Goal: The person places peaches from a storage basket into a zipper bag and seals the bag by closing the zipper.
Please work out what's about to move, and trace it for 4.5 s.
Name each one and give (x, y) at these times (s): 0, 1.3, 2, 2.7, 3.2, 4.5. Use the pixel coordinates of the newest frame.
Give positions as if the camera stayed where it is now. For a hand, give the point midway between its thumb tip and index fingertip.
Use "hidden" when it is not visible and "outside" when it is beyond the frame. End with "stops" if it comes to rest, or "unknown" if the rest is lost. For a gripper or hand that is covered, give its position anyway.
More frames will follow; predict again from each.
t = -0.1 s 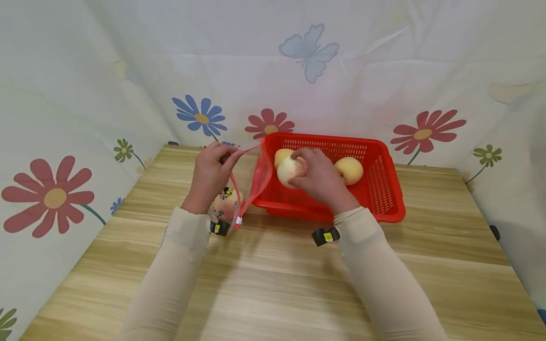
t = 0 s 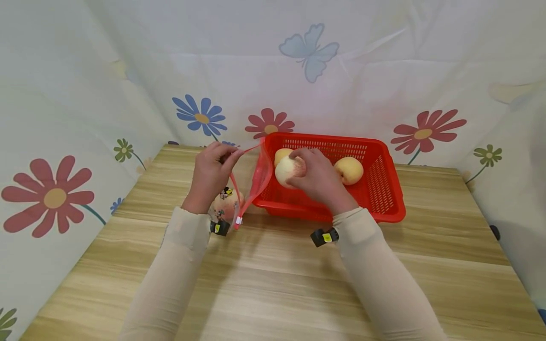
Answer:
pale cream and pink peach: (288, 172) (263, 172) (244, 170) (236, 185) stops
right hand: (282, 170) (258, 168) (257, 166) (267, 164) (273, 163) (318, 136)

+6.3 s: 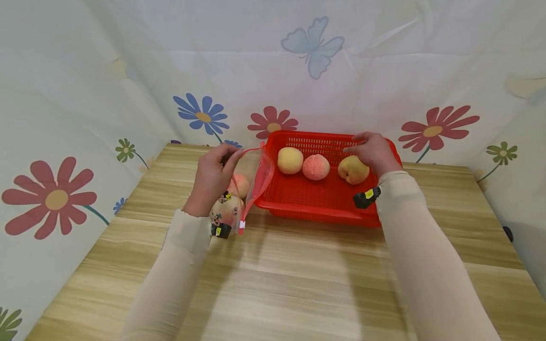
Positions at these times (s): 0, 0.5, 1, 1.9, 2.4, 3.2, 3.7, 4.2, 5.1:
yellow peach: (353, 170) (353, 170) (353, 170) (353, 170) (354, 171) (351, 167) (350, 167) (347, 166) (333, 167)
right hand: (342, 146) (341, 152) (342, 155) (340, 165) (340, 165) (339, 162) (338, 162) (335, 163) (323, 164)

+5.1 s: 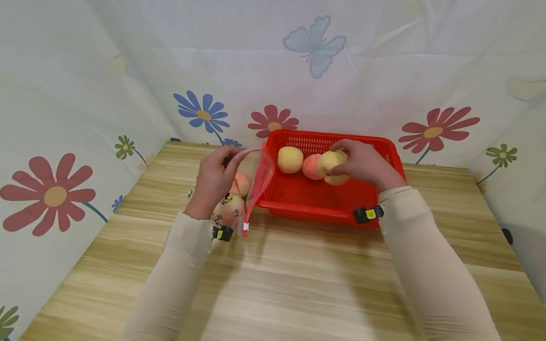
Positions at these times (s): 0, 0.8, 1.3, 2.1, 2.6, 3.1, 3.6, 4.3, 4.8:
yellow peach: (334, 167) (312, 170) (303, 173) (287, 171) (281, 173) (275, 172) (270, 170) (259, 174) (254, 174)
right hand: (323, 163) (304, 167) (294, 168) (281, 168) (275, 170) (270, 168) (264, 167) (253, 171) (251, 171)

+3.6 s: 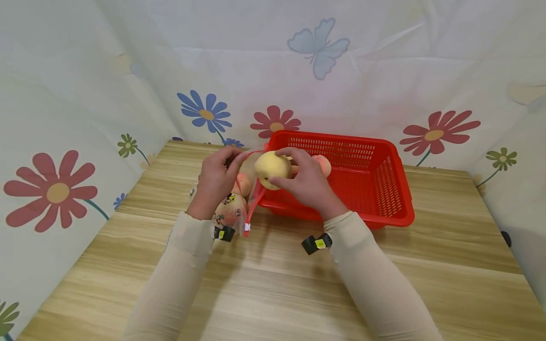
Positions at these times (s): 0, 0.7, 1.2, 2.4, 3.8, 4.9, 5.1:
clear zipper bag with red seal: (240, 193) (238, 194) (237, 194) (239, 191) (239, 187) (232, 182) (227, 176)
yellow peach: (273, 170) (262, 173) (257, 173) (242, 190) (242, 190) (234, 187) (221, 187)
left hand: (243, 157) (242, 156) (240, 155) (240, 156) (238, 193) (216, 203) (206, 192)
right hand: (267, 167) (256, 171) (254, 170) (261, 154) (259, 151) (245, 133) (241, 125)

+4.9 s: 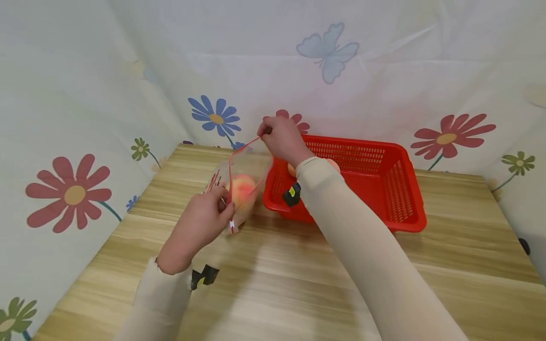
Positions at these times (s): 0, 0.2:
yellow peach: (243, 190) (231, 190)
left hand: (225, 206) (216, 195)

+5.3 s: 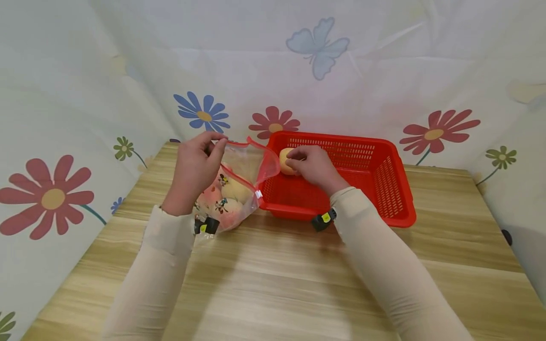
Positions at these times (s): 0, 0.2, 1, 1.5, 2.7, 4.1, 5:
pink peach: (317, 169) (317, 169) (317, 169) (317, 169) (317, 169) (311, 167) (295, 162)
right hand: (281, 161) (288, 157) (305, 142) (307, 150) (305, 166) (301, 164) (289, 158)

